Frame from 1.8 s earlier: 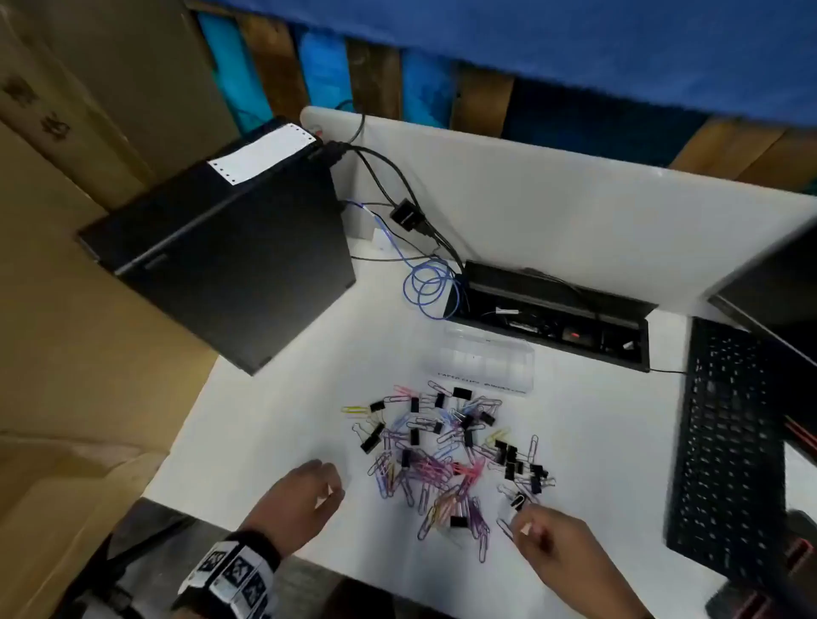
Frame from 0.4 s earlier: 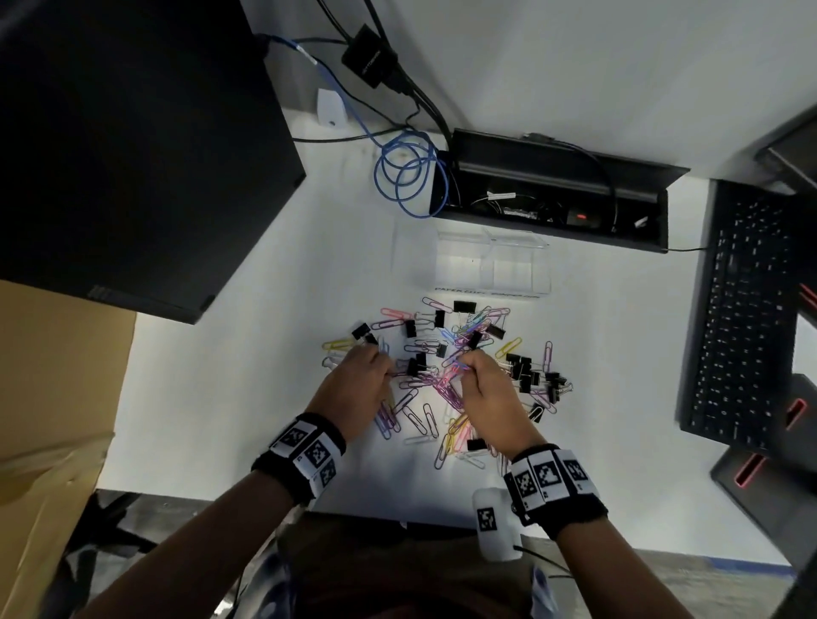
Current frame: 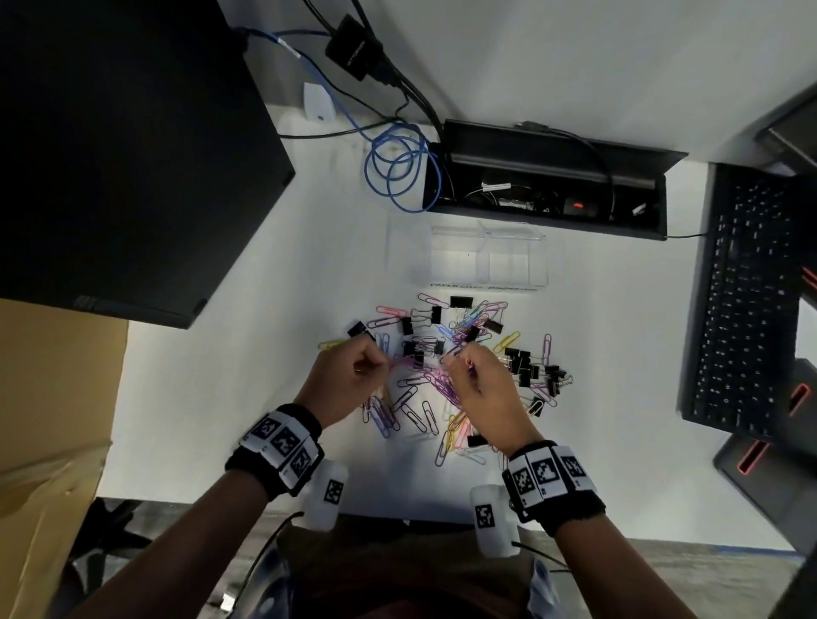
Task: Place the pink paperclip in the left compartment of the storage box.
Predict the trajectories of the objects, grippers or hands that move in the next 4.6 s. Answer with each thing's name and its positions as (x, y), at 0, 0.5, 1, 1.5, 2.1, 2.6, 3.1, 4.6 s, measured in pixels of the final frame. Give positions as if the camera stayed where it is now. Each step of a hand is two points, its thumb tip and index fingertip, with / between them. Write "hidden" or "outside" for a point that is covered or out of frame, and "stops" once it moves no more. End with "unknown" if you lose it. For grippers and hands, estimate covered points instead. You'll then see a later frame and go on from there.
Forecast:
bunch of pink paperclips: (449, 364) (449, 366) (440, 374) (446, 354) (480, 247) (477, 264) (471, 267) (471, 267)
bunch of purple paperclips: (411, 380) (411, 380) (397, 377) (407, 363) (447, 253) (445, 265) stops
left hand: (383, 369)/(379, 370) (366, 343)/(385, 355) (374, 354)/(383, 365) (403, 357)/(413, 365) (437, 241)/(443, 230) (393, 346)/(398, 337) (398, 398)/(393, 395) (400, 362)/(396, 366)
right hand: (448, 357)/(460, 376) (456, 359)/(445, 361) (435, 374)/(437, 378) (430, 344)/(427, 362) (470, 236)/(469, 252) (481, 271)/(471, 254) (445, 392)/(452, 392) (463, 348)/(442, 348)

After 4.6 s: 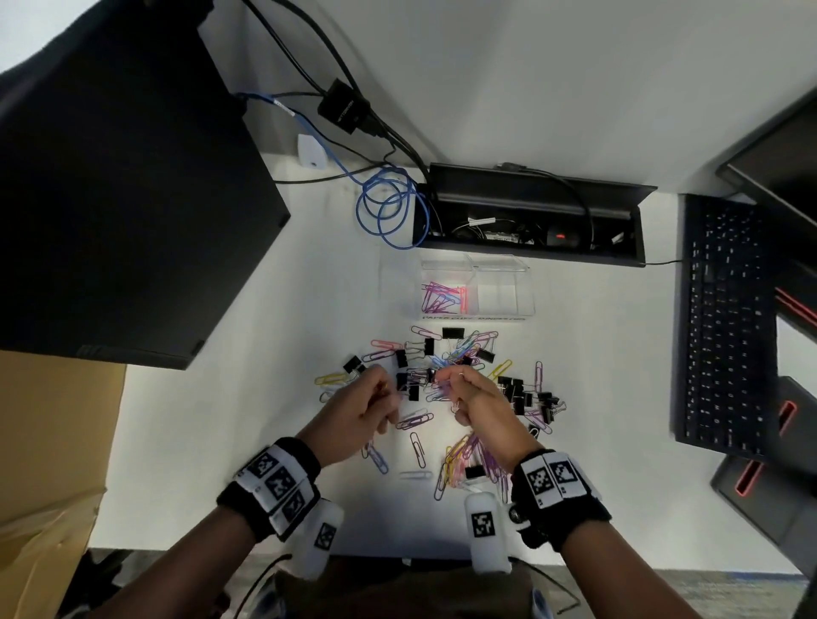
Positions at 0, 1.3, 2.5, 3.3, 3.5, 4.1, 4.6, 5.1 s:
left hand: (395, 395)/(391, 400) (381, 399)/(384, 391) (371, 427)/(366, 427) (330, 391)/(344, 391) (367, 440)/(362, 416) (355, 427)/(342, 440) (439, 287)/(443, 309) (345, 386)/(356, 382)
right hand: (456, 378)/(436, 380) (412, 422)/(410, 415) (409, 452)/(418, 433) (426, 396)/(408, 398) (390, 415)/(384, 393) (414, 394)/(416, 401) (472, 289)/(459, 294) (447, 351)/(436, 345)

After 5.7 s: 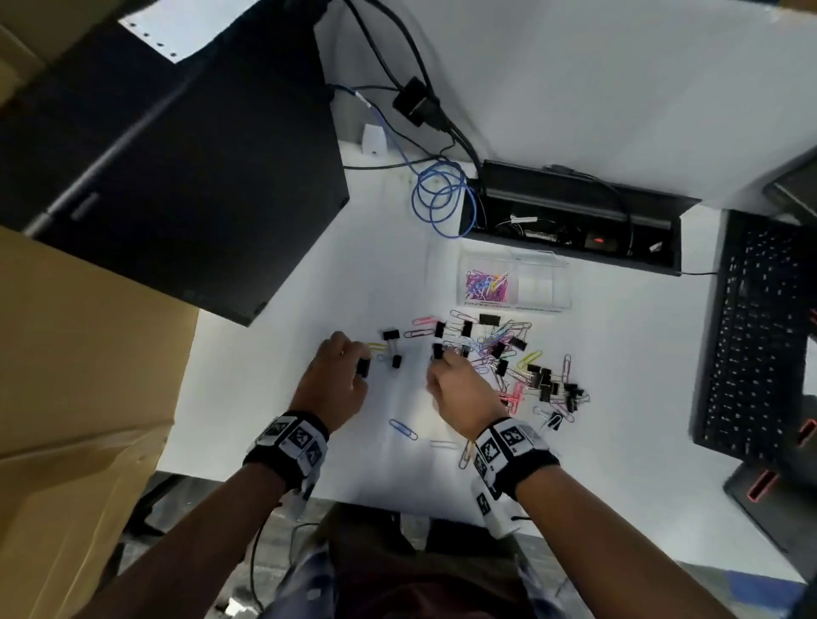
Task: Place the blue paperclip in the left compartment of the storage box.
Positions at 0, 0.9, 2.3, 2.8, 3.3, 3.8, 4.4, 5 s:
left hand: (360, 379)/(366, 362) (409, 329)/(412, 331) (460, 340)/(453, 337) (448, 338)/(446, 352) (486, 250)/(490, 275) (455, 338)/(463, 325) (444, 342)/(448, 337) (441, 342)/(451, 333)
right hand: (434, 385)/(431, 385) (492, 354)/(496, 371) (509, 355)/(494, 353) (496, 337)/(498, 364) (513, 272)/(503, 261) (516, 339)/(503, 324) (507, 360)/(495, 339) (498, 352)/(508, 353)

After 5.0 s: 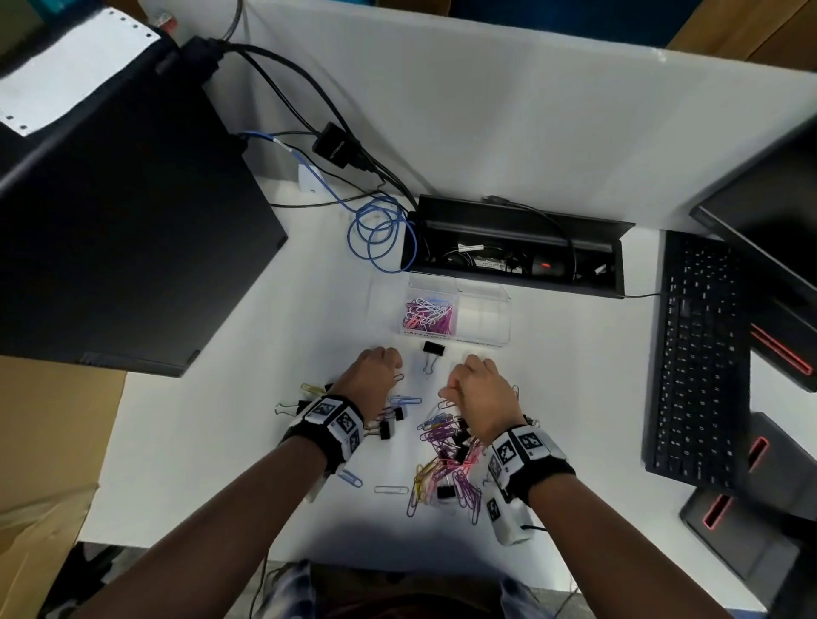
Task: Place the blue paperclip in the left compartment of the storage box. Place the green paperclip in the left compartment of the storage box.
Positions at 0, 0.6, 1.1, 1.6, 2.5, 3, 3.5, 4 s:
left hand: (385, 381)/(396, 370) (354, 372)/(364, 376) (359, 425)/(362, 426) (336, 411)/(344, 396) (301, 380)/(306, 362) (302, 367)/(299, 368) (312, 396)/(309, 389) (318, 371)/(308, 386)
right hand: (443, 389)/(455, 388) (438, 389)/(418, 385) (410, 404)/(414, 402) (419, 405)/(398, 400) (404, 407)/(400, 405) (394, 408)/(387, 405) (369, 411)/(364, 404) (440, 419)/(437, 401)

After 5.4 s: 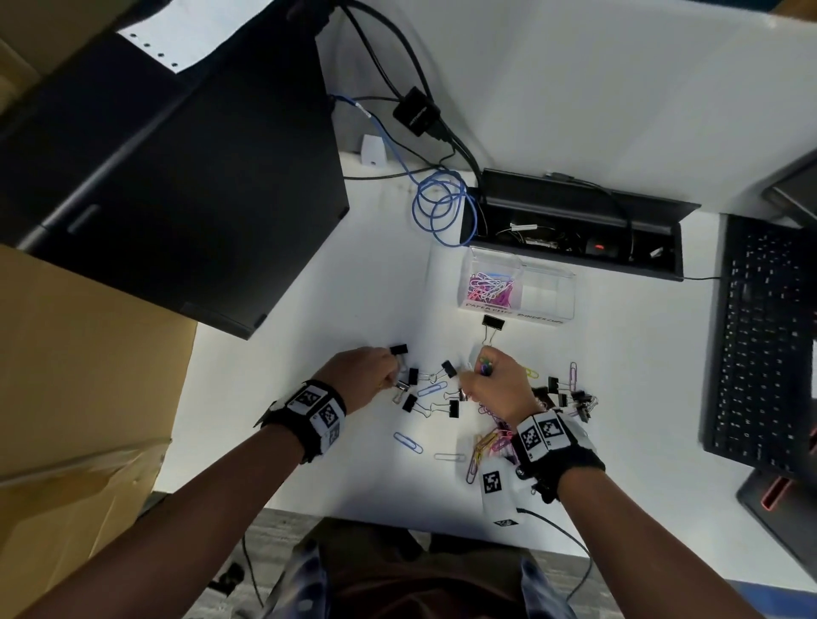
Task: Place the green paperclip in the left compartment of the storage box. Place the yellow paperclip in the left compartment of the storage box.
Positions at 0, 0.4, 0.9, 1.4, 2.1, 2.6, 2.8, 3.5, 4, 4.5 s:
purple paperclip: hidden hidden hidden hidden hidden hidden hidden hidden (502, 405) (492, 385)
left hand: (389, 378)/(390, 379) (383, 370)/(365, 376) (383, 366)/(375, 365) (499, 278)/(504, 284) (418, 404)/(417, 381) (380, 369)/(386, 362) (390, 410)/(381, 397) (389, 448)/(406, 438) (428, 418)/(430, 420) (464, 459)/(454, 446)
right hand: (463, 376)/(482, 377) (479, 367)/(470, 371) (476, 366)/(470, 361) (519, 278)/(509, 284) (468, 414)/(462, 393) (448, 403)/(438, 390) (431, 396)/(431, 391) (505, 386)/(494, 386) (499, 409)/(496, 404) (514, 383)/(500, 379)

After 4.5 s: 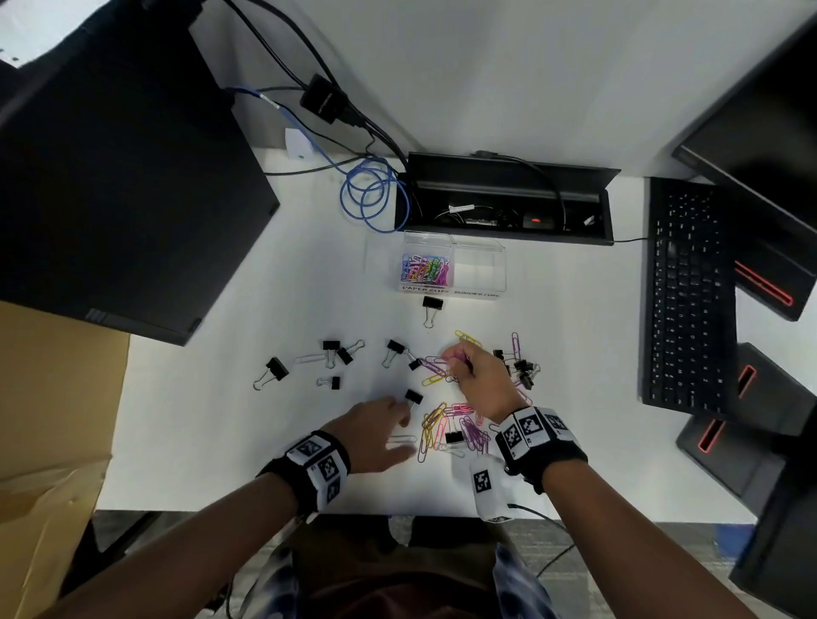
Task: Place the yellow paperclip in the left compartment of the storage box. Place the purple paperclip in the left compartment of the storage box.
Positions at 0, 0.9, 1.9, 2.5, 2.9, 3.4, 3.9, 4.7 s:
yellow paperclip: (467, 338) (467, 338) (467, 338) (463, 332) (460, 328) (487, 316) hidden hidden
purple paperclip: (435, 364) (464, 298) hidden hidden hidden hidden hidden hidden
left hand: (410, 439)/(401, 427) (414, 267)/(417, 270) (411, 377)/(421, 367) (416, 377)/(422, 374) (402, 358)/(413, 354) (434, 364)/(433, 352) (410, 373)/(399, 372) (428, 423)/(425, 406)
right hand: (455, 359)/(443, 357) (457, 284)/(457, 288) (478, 370)/(480, 342) (456, 339)/(458, 339) (465, 331)/(454, 327) (483, 315)/(466, 305) (450, 366)/(455, 364) (459, 371)/(467, 388)

